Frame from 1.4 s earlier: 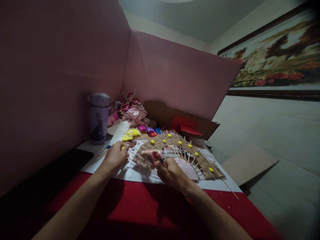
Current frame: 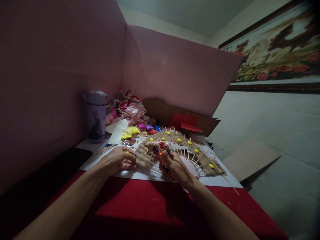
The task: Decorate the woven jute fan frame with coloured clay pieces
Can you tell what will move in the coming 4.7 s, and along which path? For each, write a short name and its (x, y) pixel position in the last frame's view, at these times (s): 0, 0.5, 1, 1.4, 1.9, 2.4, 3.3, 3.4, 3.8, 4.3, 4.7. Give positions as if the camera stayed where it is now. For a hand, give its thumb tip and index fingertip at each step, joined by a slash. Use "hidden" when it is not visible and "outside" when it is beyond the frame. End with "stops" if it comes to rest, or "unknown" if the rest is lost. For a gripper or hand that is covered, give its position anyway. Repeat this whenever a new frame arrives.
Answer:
patterned hot glue gun: (162, 151) (159, 151) (151, 155) (151, 154) (150, 153) (149, 152) (150, 151) (150, 151) (151, 151) (149, 150) (148, 147)
right hand: (165, 149)/(165, 170) (164, 150)/(165, 171) (150, 156)/(150, 171) (150, 154)/(150, 170) (149, 153)/(151, 169) (148, 152)/(153, 169) (150, 149)/(152, 167) (150, 148)/(152, 167) (151, 148)/(152, 166) (148, 148)/(151, 166) (142, 147)/(151, 166)

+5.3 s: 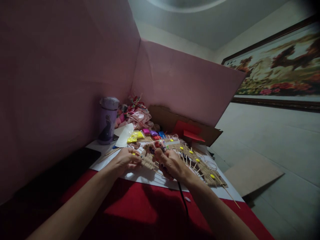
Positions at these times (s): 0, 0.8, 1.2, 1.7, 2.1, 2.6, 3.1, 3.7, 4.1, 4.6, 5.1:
patterned hot glue gun: (158, 148) (170, 147) (162, 154) (164, 153) (159, 153) stops
small yellow clay piece: (134, 155) (133, 141) (138, 143) (139, 149) (140, 151) (143, 154) (143, 155) (143, 156) stops
left hand: (144, 160)/(141, 155) (138, 142)/(133, 143) (141, 144)/(139, 147) (143, 150)/(141, 148) (142, 152)/(142, 150) (143, 155)/(143, 153) (144, 156)/(145, 155) (146, 150)/(144, 146) (148, 153)/(145, 154) (148, 158)/(142, 154) (148, 155)/(143, 155)
right hand: (157, 147)/(155, 166) (172, 151)/(166, 169) (163, 159)/(162, 160) stops

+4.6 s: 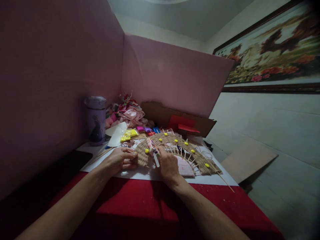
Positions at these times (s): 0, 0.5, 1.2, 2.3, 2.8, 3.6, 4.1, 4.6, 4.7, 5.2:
patterned hot glue gun: (152, 148) (152, 148) (152, 148) (152, 149) (151, 149) (152, 149) (152, 148) (171, 138) (169, 139) (189, 150)
left hand: (140, 155)/(134, 151) (139, 152)/(136, 152) (140, 153)/(135, 151) (138, 152)/(135, 151) (142, 150)/(136, 152) (140, 153)/(135, 151) (140, 149)/(136, 152) (137, 143)/(133, 148) (136, 142)/(132, 146) (133, 142)/(128, 144)
right hand: (155, 155)/(155, 152) (155, 155)/(155, 153) (156, 155)/(155, 152) (155, 155)/(155, 153) (155, 155)/(155, 153) (154, 155)/(155, 153) (152, 153)/(155, 152) (161, 142)/(160, 146) (160, 142)/(160, 148) (189, 147)/(178, 154)

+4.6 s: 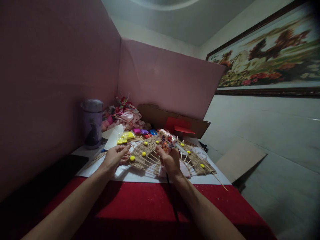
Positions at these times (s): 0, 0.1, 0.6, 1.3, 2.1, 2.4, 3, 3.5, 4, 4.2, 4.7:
patterned hot glue gun: (167, 141) (165, 142) (185, 152) (224, 170) (219, 171) (214, 170) (212, 161) (211, 167) (212, 169) stops
small yellow clay piece: (133, 158) (133, 158) (133, 158) (133, 157) (125, 152) (121, 154) stops
left hand: (134, 146)/(130, 151) (133, 144)/(129, 149) (130, 145)/(126, 146) (133, 152)/(131, 150) (123, 150)/(123, 145) (121, 152)/(121, 147) unknown
right hand: (158, 145)/(157, 148) (158, 144)/(157, 150) (185, 149)/(174, 156) (226, 175)/(224, 170) (223, 174)/(221, 170) (215, 172)/(213, 167) (214, 164)/(215, 160) (217, 173)/(212, 162) (217, 174)/(211, 164) (217, 174)/(211, 164) (219, 177)/(213, 163)

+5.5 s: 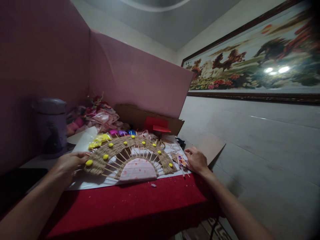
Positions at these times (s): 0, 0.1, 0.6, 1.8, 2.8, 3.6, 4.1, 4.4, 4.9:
woven jute fan frame: (135, 157) (135, 156) (134, 157) (132, 159) (128, 158) (125, 151) (120, 152) (120, 153) (120, 156)
small yellow clay piece: (89, 163) (89, 163) (86, 163) (84, 164) (79, 168) (74, 167) hidden hidden hidden
left hand: (91, 159)/(91, 154) (91, 159)/(90, 155) (89, 159)/(88, 155) (88, 156)/(86, 153) (85, 156)/(83, 154) (79, 153)/(76, 152) (71, 155)/(68, 153) stops
right hand: (187, 152)/(184, 153) (188, 158)/(184, 155) (187, 168)/(181, 161) (186, 165)/(182, 154) (164, 150)/(163, 148) (160, 138)/(158, 136) (152, 136)/(152, 137) (154, 140)/(153, 141) (153, 142)/(153, 144)

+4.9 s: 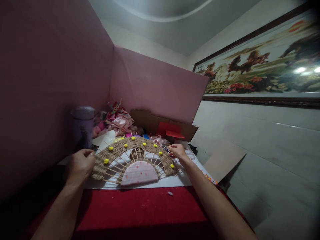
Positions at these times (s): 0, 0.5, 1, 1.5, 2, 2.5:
woven jute fan frame: (137, 159) (138, 159) (138, 159) (138, 160) (139, 161) (127, 140)
small yellow clay piece: hidden (96, 169) (98, 168) (100, 167) (103, 167) (85, 147)
right hand: (167, 147)/(168, 149) (169, 148)/(169, 150) (159, 138)/(158, 142) (158, 141)/(155, 140) (161, 136)/(159, 134) (171, 142)/(169, 145)

